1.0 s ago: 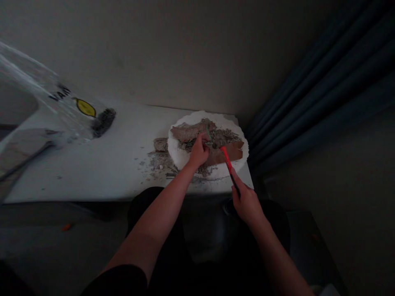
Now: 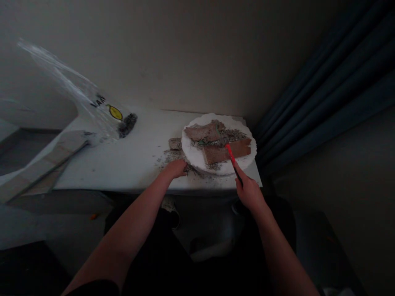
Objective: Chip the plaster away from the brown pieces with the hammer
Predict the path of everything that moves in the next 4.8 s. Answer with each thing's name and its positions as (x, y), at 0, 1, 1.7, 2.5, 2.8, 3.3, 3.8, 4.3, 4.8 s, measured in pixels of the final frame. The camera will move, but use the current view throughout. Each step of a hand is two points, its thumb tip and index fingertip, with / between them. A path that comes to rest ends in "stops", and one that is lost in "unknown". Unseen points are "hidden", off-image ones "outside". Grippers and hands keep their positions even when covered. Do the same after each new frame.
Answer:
red and black claw hammer: (234, 162) (258, 167) (260, 138) (272, 141) (257, 150) (247, 153) stops
left hand: (185, 175)/(185, 172) (183, 156)/(187, 151) (185, 156)/(186, 150) (187, 142)/(189, 143) (214, 147)/(213, 146) (211, 152)/(212, 152) (211, 149)/(212, 149) (216, 149)/(216, 150) (216, 150)/(216, 151)
right hand: (238, 180)/(236, 163) (259, 186)/(260, 170) (256, 140)/(257, 140) (265, 144)/(265, 142) (254, 155)/(254, 150) (244, 157)/(244, 151) (242, 158)/(241, 154) stops

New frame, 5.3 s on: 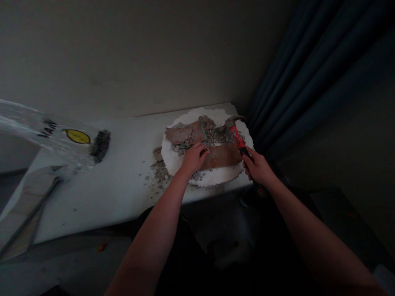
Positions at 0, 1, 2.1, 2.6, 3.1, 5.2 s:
red and black claw hammer: (243, 149) (237, 166) (234, 170) (236, 166) (233, 169) hidden
left hand: (208, 152)/(208, 154) (209, 153)/(210, 154) (210, 154)/(210, 155) (200, 154)/(204, 144) (195, 153)/(202, 143) (173, 180)/(173, 179)
right hand: (242, 157)/(239, 148) (244, 183)/(240, 163) (243, 186)/(238, 166) (242, 185)/(237, 166) (240, 188)/(235, 170) unknown

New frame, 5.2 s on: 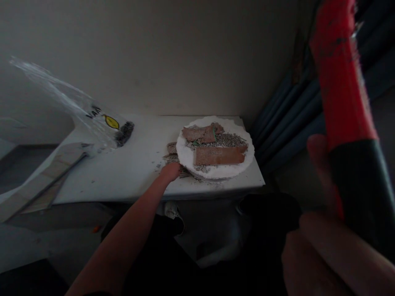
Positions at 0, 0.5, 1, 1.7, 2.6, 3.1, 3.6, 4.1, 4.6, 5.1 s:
red and black claw hammer: hidden (305, 153) (259, 167) (255, 166) (252, 167) (252, 167) (249, 156) (240, 158) stops
left hand: (180, 171)/(180, 171) (181, 172)/(182, 170) (180, 172)/(180, 170) (209, 146)/(205, 140) (219, 149)/(218, 150) (218, 149)/(218, 150) (218, 151)/(216, 143) stops

